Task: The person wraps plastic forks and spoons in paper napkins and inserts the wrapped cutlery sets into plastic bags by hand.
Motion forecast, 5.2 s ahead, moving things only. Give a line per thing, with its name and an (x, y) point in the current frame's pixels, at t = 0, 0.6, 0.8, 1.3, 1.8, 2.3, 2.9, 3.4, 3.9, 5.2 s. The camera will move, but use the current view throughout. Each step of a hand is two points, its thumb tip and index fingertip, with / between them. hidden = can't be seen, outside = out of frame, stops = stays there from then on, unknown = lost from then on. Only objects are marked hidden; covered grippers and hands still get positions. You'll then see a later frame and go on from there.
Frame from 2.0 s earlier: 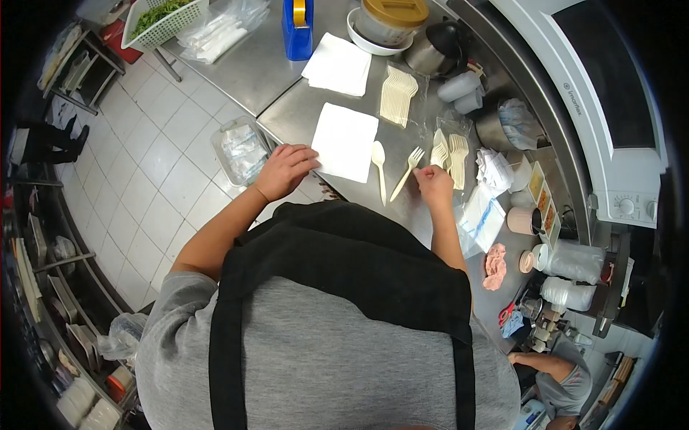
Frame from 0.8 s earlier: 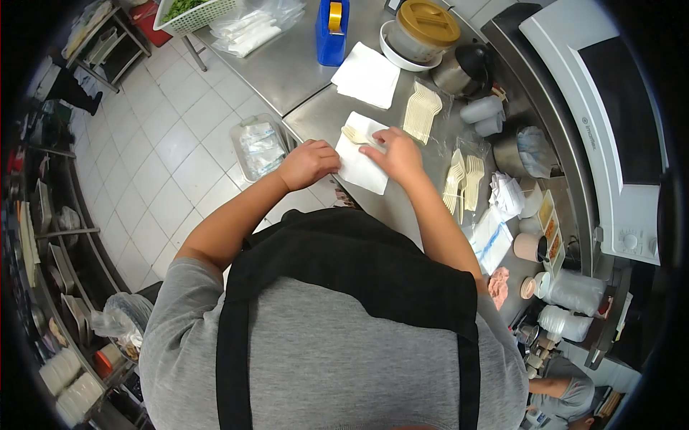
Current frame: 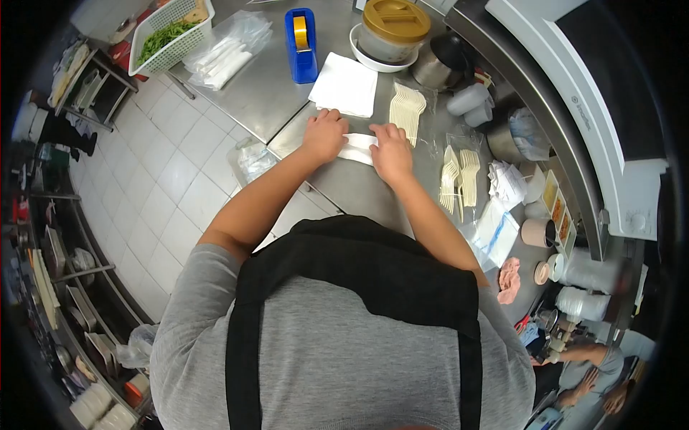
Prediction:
white paper napkin: (358, 148) (405, 207) (450, 255) (493, 336) (498, 331) (492, 336) (496, 310) (488, 279) (499, 227) (510, 302)
clear plastic bag: (474, 243) (474, 243) (474, 243) (481, 265) (479, 223) (479, 223) (486, 218) (516, 246) (481, 235) (534, 266)
left hand: (345, 141)/(343, 132) (403, 178)/(408, 167) (444, 211)/(446, 208) (475, 273)/(481, 274) (513, 288)/(517, 287) (514, 291)/(523, 283) (484, 220)/(480, 214) (496, 262)/(489, 256) (472, 237)/(480, 204) (518, 302)/(526, 304)
right hand: (372, 148)/(372, 131) (416, 218)/(404, 201) (457, 271)/(454, 259) (495, 346)/(497, 338) (500, 340)/(502, 333) (494, 347)/(496, 340) (502, 320)/(501, 313) (491, 285)/(495, 278) (504, 233)/(505, 232) (528, 298)/(530, 298)

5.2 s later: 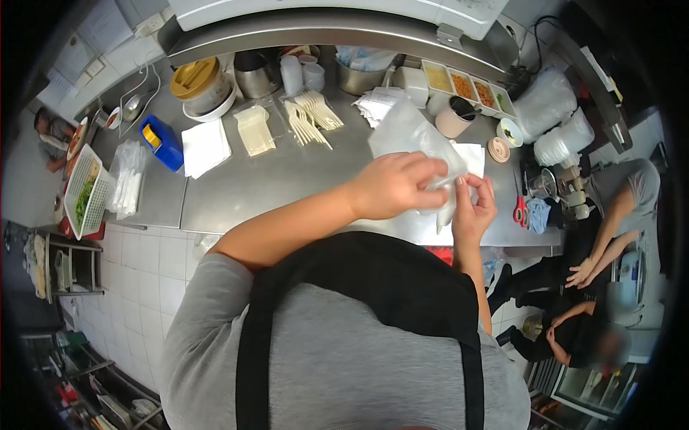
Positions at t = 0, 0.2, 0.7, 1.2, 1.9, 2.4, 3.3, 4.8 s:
white paper napkin: (448, 199) (448, 187) (423, 203) (410, 153) (354, 204) (332, 200) (263, 196) (123, 191)
clear plastic bag: (415, 145) (402, 150) (389, 151) (403, 131) (362, 192) (345, 193) (272, 192) (122, 175)
left hand: (426, 192)/(433, 187) (409, 188)/(414, 185) (408, 182)/(424, 172) (415, 205)/(441, 192) (338, 173)/(336, 158) (325, 171)/(327, 153) (241, 186)/(243, 182) (125, 164)/(108, 163)
right hand: (457, 179)/(459, 178) (447, 187)/(450, 187) (424, 219)/(424, 205) (393, 170)/(399, 149) (363, 222)/(351, 206) (348, 220)/(327, 194) (279, 212)/(265, 176) (340, 182)/(349, 162)

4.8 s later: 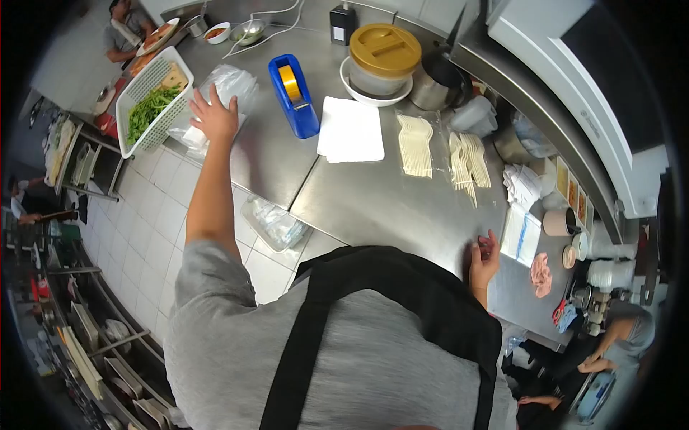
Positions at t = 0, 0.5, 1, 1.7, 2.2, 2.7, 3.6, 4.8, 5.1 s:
white paper napkin: (351, 130) (355, 130) (355, 131) (375, 174) (363, 212) (412, 249) stops
cream plastic spoon: hidden hidden hidden hidden (473, 188) (481, 212) (490, 244) (473, 244) (464, 240)
cream plastic fork: hidden hidden hidden hidden hidden hidden (443, 189) (440, 249) (445, 258)
left hand: (234, 97)/(211, 84) (347, 160)/(348, 149) (352, 155)/(351, 149) (376, 152)/(375, 145) (357, 255)/(363, 222) (425, 236)/(424, 230) (450, 230)/(456, 230) (439, 242)/(442, 236) (437, 268)/(439, 258)
right hand: (475, 245)/(490, 231) (477, 245)/(484, 236) (476, 246)/(479, 239) (476, 249)/(479, 241) (480, 214)/(483, 210) (484, 234)/(484, 238) (487, 261)/(492, 260) (469, 265)/(473, 264) (458, 261)/(463, 261)

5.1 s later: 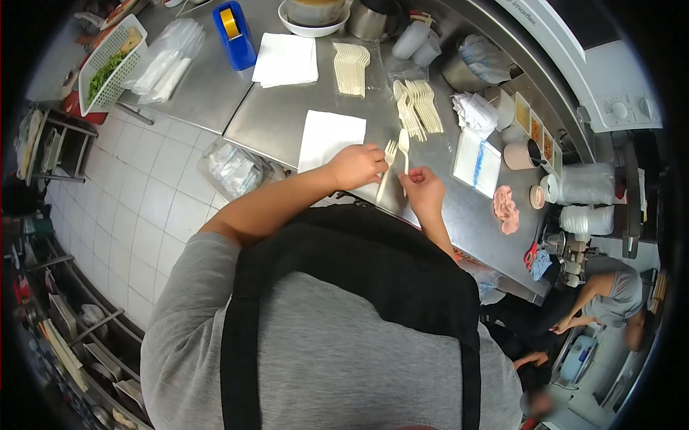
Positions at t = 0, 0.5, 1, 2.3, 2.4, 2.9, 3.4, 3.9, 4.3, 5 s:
white paper napkin: (329, 142) (334, 148) (322, 153) (332, 142) (337, 143) (495, 233) (514, 273) (520, 259) stops
cream plastic spoon: (405, 150) (394, 165) (342, 145) hidden hidden hidden hidden hidden hidden hidden
cream plastic fork: (385, 171) (392, 166) (343, 146) hidden hidden hidden hidden hidden hidden hidden
clear plastic bag: hidden hidden hidden hidden hidden hidden hidden (486, 167) (490, 170) (490, 190)
pink cloth: (506, 210) (506, 210) (506, 210) (506, 210) (506, 210) (506, 210) (521, 208) (515, 198) stops
left hand: (377, 182)/(378, 171) (320, 187)/(333, 171) (297, 180)/(305, 174) (316, 132)/(313, 125) (322, 133)/(320, 127) (471, 176)/(479, 178) (514, 212)/(520, 211) (480, 173)/(484, 167) (487, 172)/(487, 168) (488, 190)/(488, 182)
right hand: (401, 175)/(408, 177) (395, 189)/(404, 188) (357, 162)/(364, 156) (338, 141)/(326, 107) (349, 147)/(336, 112) (489, 246)/(489, 234) (500, 287)/(504, 275) (508, 272)/(512, 259) stops

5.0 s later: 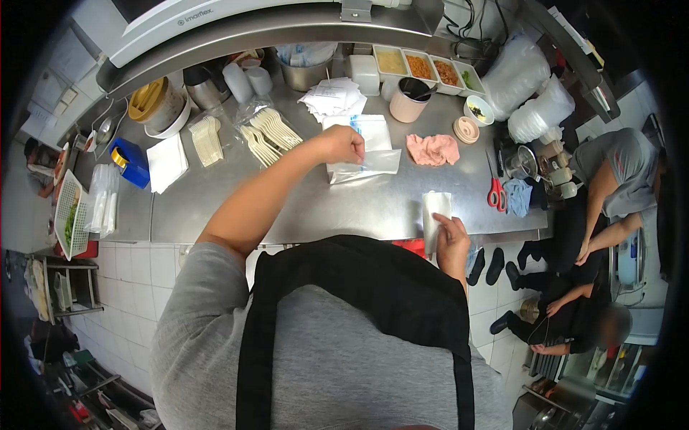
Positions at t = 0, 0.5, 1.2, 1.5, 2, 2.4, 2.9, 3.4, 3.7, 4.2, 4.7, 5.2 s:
white paper napkin: (436, 217) (403, 193) (242, 195) (240, 196) (263, 182) (241, 189) (200, 158) (193, 175) (195, 191) (179, 208) (174, 218) (186, 240)
clear plastic bag: (364, 164) (311, 143) (187, 183) (194, 190) (203, 186) (197, 187) (187, 147) (172, 163) (173, 198) (159, 213) (172, 217) (198, 224)
left hand: (359, 166)/(358, 158) (291, 118)/(290, 112) (223, 187)/(221, 190) (207, 193)/(207, 196) (203, 198)/(210, 192) (215, 185)/(225, 162) (211, 198)/(217, 168) (200, 205)/(204, 176) (210, 214)/(207, 188) (193, 216)/(186, 197) (208, 221)/(202, 198) (176, 211)/(178, 207)
right hand: (445, 230)/(438, 215) (414, 208)/(400, 198) (237, 210)/(241, 197) (237, 199)/(242, 196) (258, 182)/(266, 180) (249, 203)/(237, 189) (209, 169)/(203, 160) (204, 183)/(202, 176) (212, 201)/(209, 193) (199, 216)/(191, 209) (186, 222)/(181, 209) (194, 243)/(190, 236)

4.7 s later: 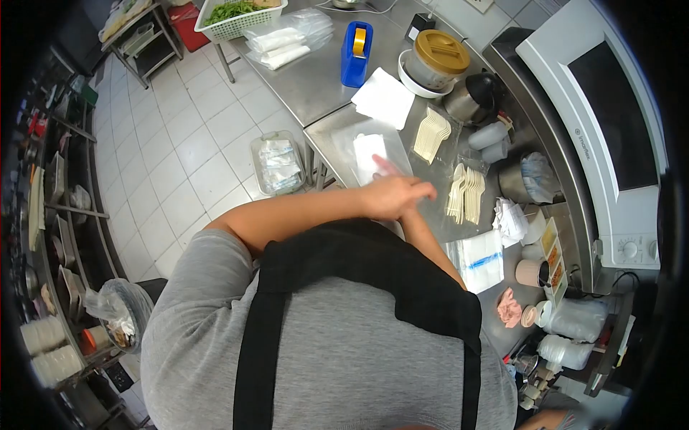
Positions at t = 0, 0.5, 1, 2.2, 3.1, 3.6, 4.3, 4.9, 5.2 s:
white paper napkin: (370, 157) (366, 189) (359, 190) (331, 157) (322, 105) (275, 26) (275, 37) (280, 31) (280, 31)
clear plastic bag: (369, 154) (381, 188) (372, 186) (346, 161) (348, 106) (290, 24) (296, 33) (294, 25) (294, 25)
left hand: (408, 209)/(432, 197) (368, 149)/(369, 146) (369, 146)/(375, 133) (343, 135)/(349, 130) (315, 93)/(319, 89) (261, 29)/(246, 30) (310, 37)/(305, 16) (350, 63)/(348, 52) (365, 101)/(373, 88)
right hand: (381, 178)/(379, 157) (376, 205)/(369, 189) (374, 203)/(367, 190) (347, 181)/(341, 164) (388, 175)/(421, 139) (422, 214)/(461, 193) (431, 277)/(450, 271) (440, 195)/(444, 195) (398, 126)/(400, 122)

